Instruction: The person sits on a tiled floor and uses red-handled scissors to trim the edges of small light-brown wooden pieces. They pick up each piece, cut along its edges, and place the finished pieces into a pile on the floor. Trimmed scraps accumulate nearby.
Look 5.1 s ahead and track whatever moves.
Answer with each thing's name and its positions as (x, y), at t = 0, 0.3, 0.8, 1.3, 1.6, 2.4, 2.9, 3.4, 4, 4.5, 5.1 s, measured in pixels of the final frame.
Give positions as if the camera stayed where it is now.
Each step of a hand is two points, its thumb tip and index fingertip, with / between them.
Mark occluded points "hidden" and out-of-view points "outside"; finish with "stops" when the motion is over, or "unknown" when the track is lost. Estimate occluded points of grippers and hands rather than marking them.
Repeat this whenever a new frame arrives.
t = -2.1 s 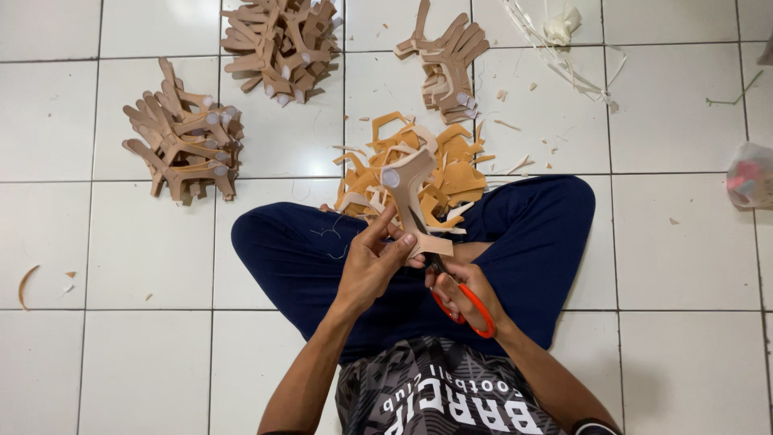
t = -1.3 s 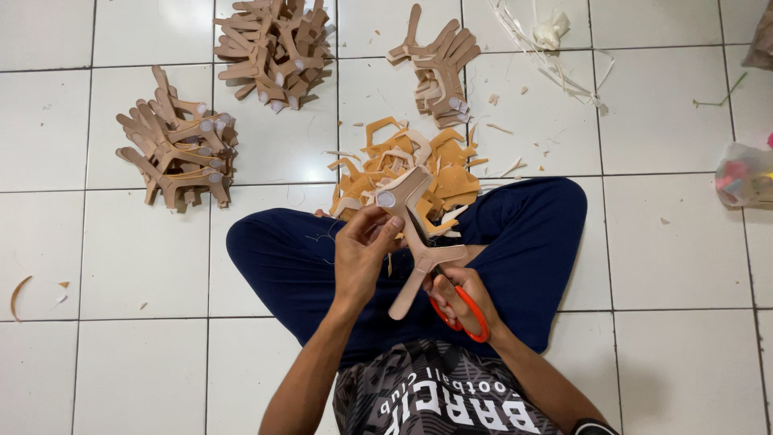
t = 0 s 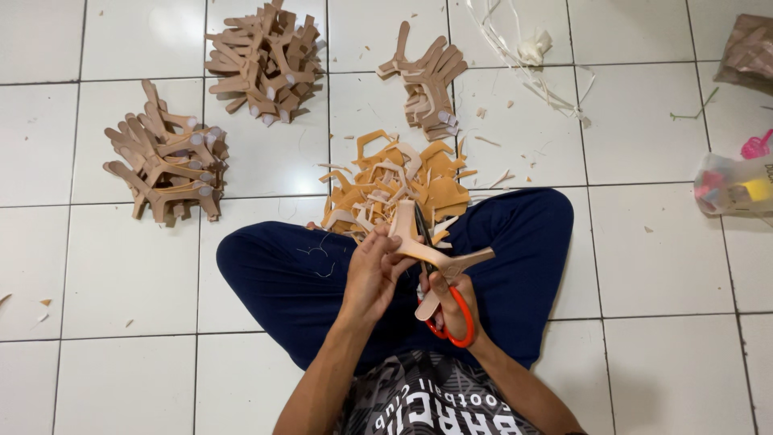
red-handled scissors: (440, 288) (445, 277) (446, 285) (456, 300) (456, 304) (461, 276) (454, 295) (455, 298) (456, 258) (471, 223) (489, 174)
light-brown branched piece with white dot: (420, 250) (372, 251) (379, 254) (359, 238) (374, 242) (332, 207) (334, 246) (349, 246) outside (184, 188) hidden
left hand: (392, 236)/(400, 231) (369, 211)/(374, 207) (385, 225)/(384, 225) (392, 250)/(380, 226) (385, 244)/(378, 233) (385, 252)/(394, 244) (382, 258)/(386, 247) (387, 256)/(387, 244) (143, 130)/(156, 126) (235, 213)/(222, 213) (421, 114)/(433, 100)
right hand: (437, 275)/(424, 295) (445, 280)/(426, 282) (441, 279)/(432, 296) (447, 309)/(440, 310) (442, 310)/(448, 323) (458, 272)/(446, 285) (427, 314)/(448, 274) (431, 314)/(446, 287) (442, 254)/(445, 270) (462, 217)/(455, 229) (503, 144)/(470, 160)

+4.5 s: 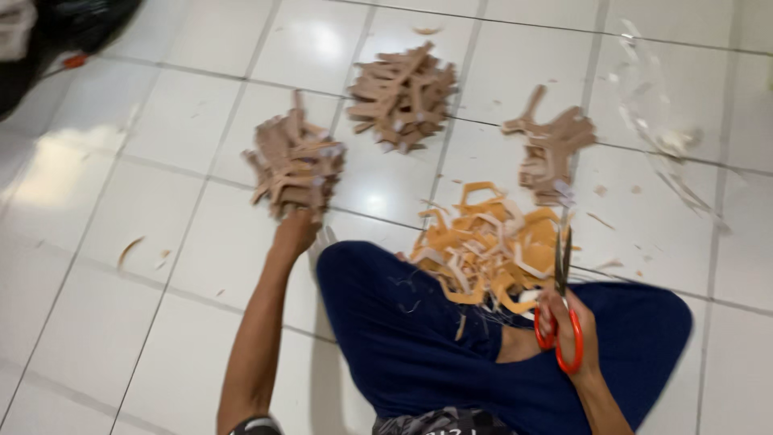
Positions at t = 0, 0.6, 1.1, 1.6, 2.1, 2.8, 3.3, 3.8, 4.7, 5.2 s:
red-handled scissors: (562, 300) (594, 255) (576, 248) (519, 297) (520, 315) (584, 288) (531, 325) (528, 325) (521, 312) (541, 318)
light-brown branched piece with white dot: hidden (541, 184) (526, 177) (503, 220) (493, 233) (517, 265) (478, 242) (479, 257) (494, 292) (487, 245)
left hand: (330, 220)/(319, 216) (533, 175)/(549, 164) (537, 179)/(532, 176) (503, 212)/(499, 210) (489, 232)/(487, 227) (477, 258)/(479, 248) (476, 255)/(470, 244) (489, 272)/(484, 259) (506, 288)/(504, 280) (485, 269)/(483, 265)
right hand: (554, 291)/(540, 300) (620, 229)/(575, 234) (589, 227)/(551, 235) (531, 283)/(489, 291) (539, 302)/(488, 315) (558, 281)/(558, 265) (503, 331)/(529, 308) (498, 329)/(534, 309) (502, 301)/(518, 290) (525, 310)/(534, 295)

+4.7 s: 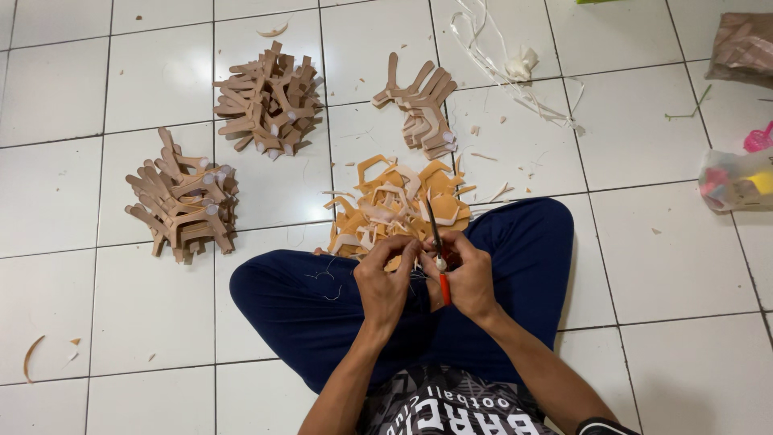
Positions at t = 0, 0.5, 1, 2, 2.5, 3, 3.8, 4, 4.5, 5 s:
red-handled scissors: (440, 260) (459, 259) (450, 297) (464, 260) (465, 298) (469, 304) (475, 249) (454, 279) (448, 300) (440, 294)
light-brown branched piece with white dot: (408, 251) (388, 212) (387, 218) (422, 245) (416, 276) (423, 288) (384, 247) (364, 236) (362, 242) (372, 248)
left hand: (414, 244)/(411, 237) (393, 233)/(391, 231) (389, 235)/(389, 231) (413, 240)/(414, 231) (400, 239)/(398, 233) (401, 248)/(401, 243) (405, 248)/(408, 231) (381, 235)/(367, 209) (383, 237)/(376, 217) (386, 241)/(384, 229)
right hand: (420, 257)/(431, 242) (442, 257)/(447, 241) (458, 276)/(440, 307) (428, 261)/(446, 244) (454, 301)/(445, 307) (467, 292)/(453, 319) (446, 250)/(455, 232) (443, 281)/(433, 274) (440, 293)/(432, 311) (438, 294)/(420, 298)

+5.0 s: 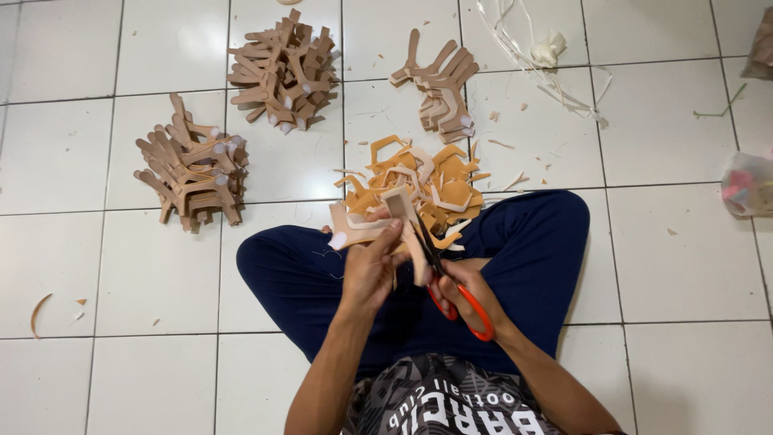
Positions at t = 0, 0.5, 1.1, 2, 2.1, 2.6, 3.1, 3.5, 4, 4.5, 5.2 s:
red-handled scissors: (447, 280) (456, 273) (460, 290) (462, 303) (462, 303) (458, 304) (461, 308) (458, 309) (450, 291) stops
light-brown branched piece with white dot: (380, 230) (390, 236) (369, 227) (396, 225) (396, 226) (398, 216) (402, 221) (394, 219) (413, 230) (406, 233) (414, 237)
left hand: (395, 224)/(394, 211) (396, 229)/(404, 219) (390, 236)/(398, 223) (401, 257)/(388, 224) (401, 257)/(390, 226) (384, 238)/(387, 214) (387, 247)/(388, 220) (391, 246)/(384, 218) (417, 255)/(408, 227) (404, 238)/(395, 213) (413, 242)/(401, 219)
right hand: (445, 280)/(425, 283) (457, 268)/(446, 286) (457, 282)/(452, 305) (443, 305)/(453, 320) (445, 308)/(454, 322) (450, 304)/(446, 318) (449, 308)/(450, 321) (455, 308)/(442, 317) (448, 287)/(435, 300) (441, 296)/(431, 299) (444, 292)/(443, 309)

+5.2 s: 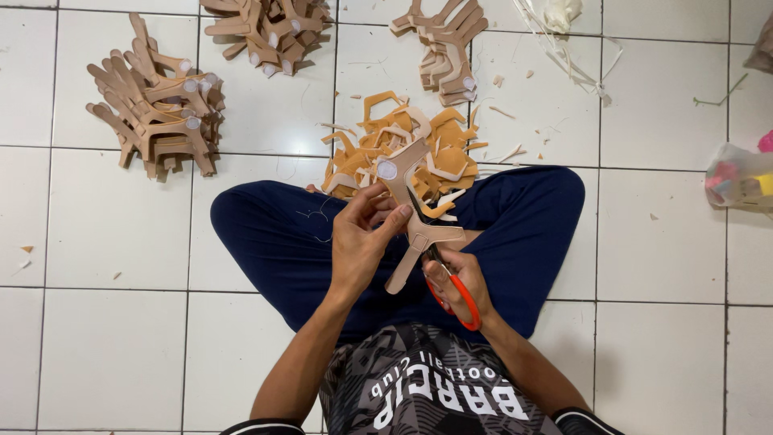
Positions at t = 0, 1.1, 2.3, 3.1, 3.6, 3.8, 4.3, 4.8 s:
red-handled scissors: (441, 268) (449, 286) (446, 252) (458, 261) (448, 255) (452, 261) (470, 197) (496, 177)
light-brown branched piece with white dot: (407, 205) (411, 218) (411, 204) (377, 198) (395, 195) (405, 197) (419, 195) (409, 157)
left hand: (406, 211)/(394, 185) (387, 194)/(382, 179) (377, 189)/(379, 187) (394, 204)/(378, 174) (389, 187)/(385, 184) (401, 187)/(397, 185) (403, 185)/(405, 162) (379, 170)/(382, 144)
right hand: (434, 265)/(429, 280) (437, 269)/(435, 289) (451, 242)/(431, 254) (440, 271)/(442, 270) (442, 264)/(437, 271) (448, 256)/(438, 270) (434, 201)/(444, 187) (460, 175)/(475, 165)

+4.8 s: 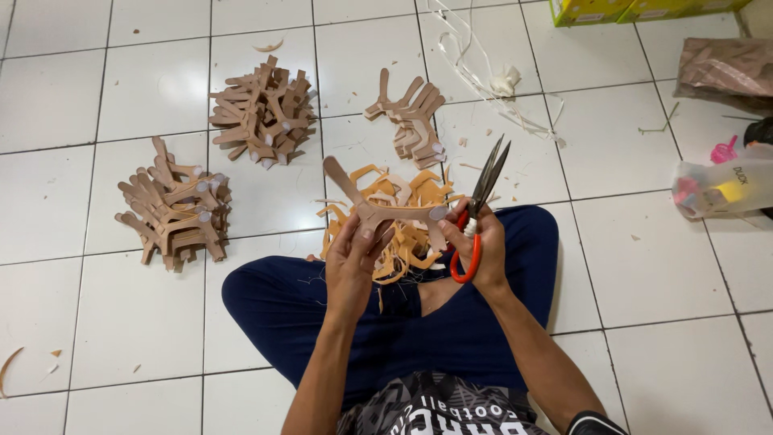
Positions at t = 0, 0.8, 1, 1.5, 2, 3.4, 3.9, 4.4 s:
red-handled scissors: (472, 220) (453, 228) (443, 225) (466, 229) (458, 239) (435, 237) (453, 230) (472, 218)
light-brown branched piece with white dot: (393, 214) (404, 251) (411, 255) (340, 259) (156, 203) hidden hidden hidden
light-brown branched piece with white dot: hidden hidden hidden hidden hidden (385, 178) (404, 226) (405, 219)
left hand: (366, 230)/(368, 207) (394, 255)/(387, 218) (395, 258)/(392, 228) (361, 230)/(391, 225) (136, 180)/(129, 188) (383, 166)/(388, 156) (385, 219)/(386, 214) (387, 233)/(389, 223)
right hand: (440, 223)/(452, 212) (427, 239)/(428, 225) (410, 243)/(421, 231) (442, 233)/(450, 231) (436, 240)/(444, 242) (434, 230)/(415, 241) (431, 235)/(429, 230) (446, 214)/(450, 204)

